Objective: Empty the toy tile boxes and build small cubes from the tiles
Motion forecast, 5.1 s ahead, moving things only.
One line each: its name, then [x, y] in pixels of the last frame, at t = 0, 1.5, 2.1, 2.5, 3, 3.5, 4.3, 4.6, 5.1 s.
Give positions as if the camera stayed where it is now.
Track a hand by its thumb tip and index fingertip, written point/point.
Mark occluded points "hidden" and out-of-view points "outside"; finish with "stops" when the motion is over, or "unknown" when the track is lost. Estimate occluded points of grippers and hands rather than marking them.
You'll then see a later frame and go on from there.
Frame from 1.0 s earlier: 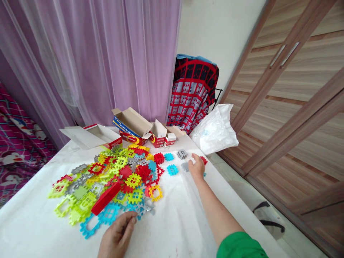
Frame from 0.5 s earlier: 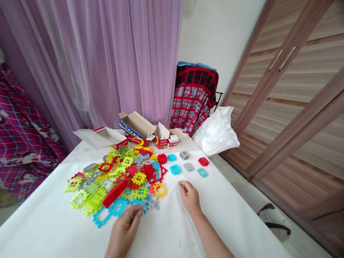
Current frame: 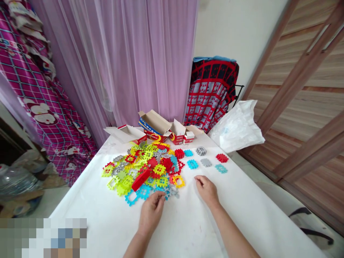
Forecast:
grey toy tile: hidden hidden hidden [176, 172] [181, 177] [182, 178] [188, 176] [189, 177] [192, 178]
left hand: [162, 197]/[165, 196] [153, 168]/[153, 162] [167, 155]/[167, 157] [173, 166]/[171, 172] [158, 177]/[157, 175] [146, 187]/[147, 183] stops
right hand: [198, 181]/[194, 179] [197, 184]/[192, 182] [197, 181]/[191, 180] [197, 181]/[191, 180] [195, 184]/[189, 175] [185, 184]/[181, 174] [191, 183]/[192, 181] [192, 183]/[192, 177] [192, 184]/[195, 177]

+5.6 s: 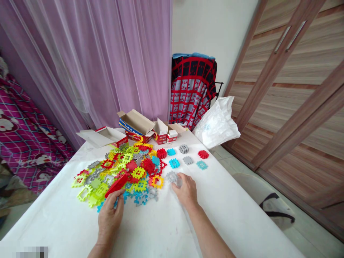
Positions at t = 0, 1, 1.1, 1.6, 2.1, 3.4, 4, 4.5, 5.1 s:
grey toy tile: [172, 177] [184, 147] stops
left hand: [122, 196]/[124, 192] [123, 195]/[125, 191] [123, 195]/[125, 191] [123, 195]/[125, 191] [124, 194]/[125, 191] [124, 194]/[126, 191] [125, 195]/[128, 192] [124, 196]/[129, 193] [115, 200]/[119, 195]
right hand: [175, 183]/[177, 176] [186, 149]/[190, 144] [186, 149]/[189, 144] [185, 149]/[189, 145] [185, 150]/[188, 145] [189, 157]/[188, 154] [180, 177]/[176, 175] [180, 178]/[177, 177] [176, 178]/[173, 177]

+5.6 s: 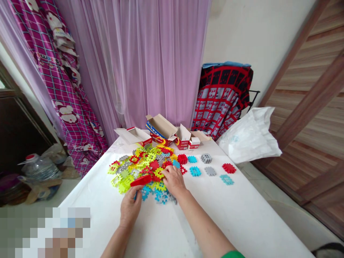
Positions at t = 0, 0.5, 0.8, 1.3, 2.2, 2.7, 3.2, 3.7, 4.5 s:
lime green toy tile: [160, 173] [187, 180] [199, 189] [197, 186] [195, 183] [205, 185] [213, 184] stops
right hand: [165, 178]/[162, 174] [193, 177]/[189, 175] [207, 185]/[204, 182] [198, 192]/[202, 188] [195, 190]/[202, 187] [205, 191]/[211, 188] [215, 190]/[220, 186] stops

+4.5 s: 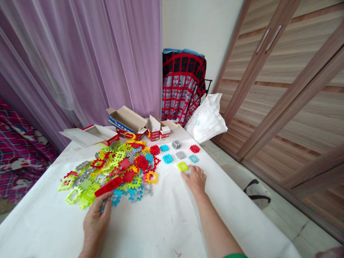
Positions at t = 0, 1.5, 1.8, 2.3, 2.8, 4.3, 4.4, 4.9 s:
lime green toy tile: [135, 182] [136, 184] [149, 179] [166, 178] [182, 167] stops
right hand: [184, 172]/[189, 167] [138, 189]/[138, 181] [152, 185]/[153, 177] [168, 184]/[169, 176] [186, 171]/[191, 165] [185, 173]/[188, 166] stops

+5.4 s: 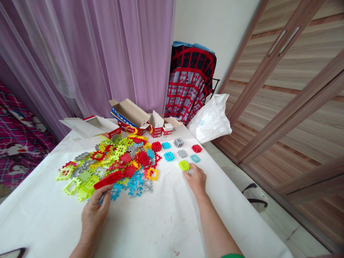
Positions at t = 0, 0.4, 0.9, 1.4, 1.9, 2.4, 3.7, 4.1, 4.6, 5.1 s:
red toy tile: [129, 171] [129, 171] [129, 171] [129, 171] [129, 171] [129, 171] [128, 172] [147, 172] [160, 174] [162, 172]
right hand: [186, 171]/[189, 165] [186, 172]/[189, 165] [185, 172]/[189, 164] [185, 172]/[191, 167] [185, 171]/[190, 167] [185, 171]/[190, 167] [132, 177]/[128, 171] [148, 169]/[145, 167] [165, 178]/[164, 171] [166, 178]/[167, 167]

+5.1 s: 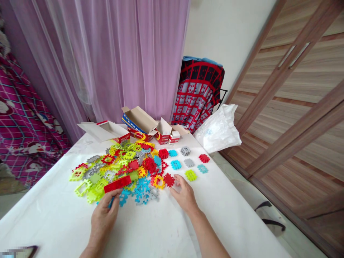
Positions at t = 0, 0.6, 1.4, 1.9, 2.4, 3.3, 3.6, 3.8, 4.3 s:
red toy tile: [169, 180] [207, 157] stops
right hand: [173, 187]/[174, 175] [208, 160]/[214, 156] [205, 159]/[210, 154] [205, 160]/[210, 154] [204, 160]/[209, 154] [205, 159]/[210, 154] [213, 163]/[212, 156] [213, 163]/[212, 155] [212, 162]/[210, 154]

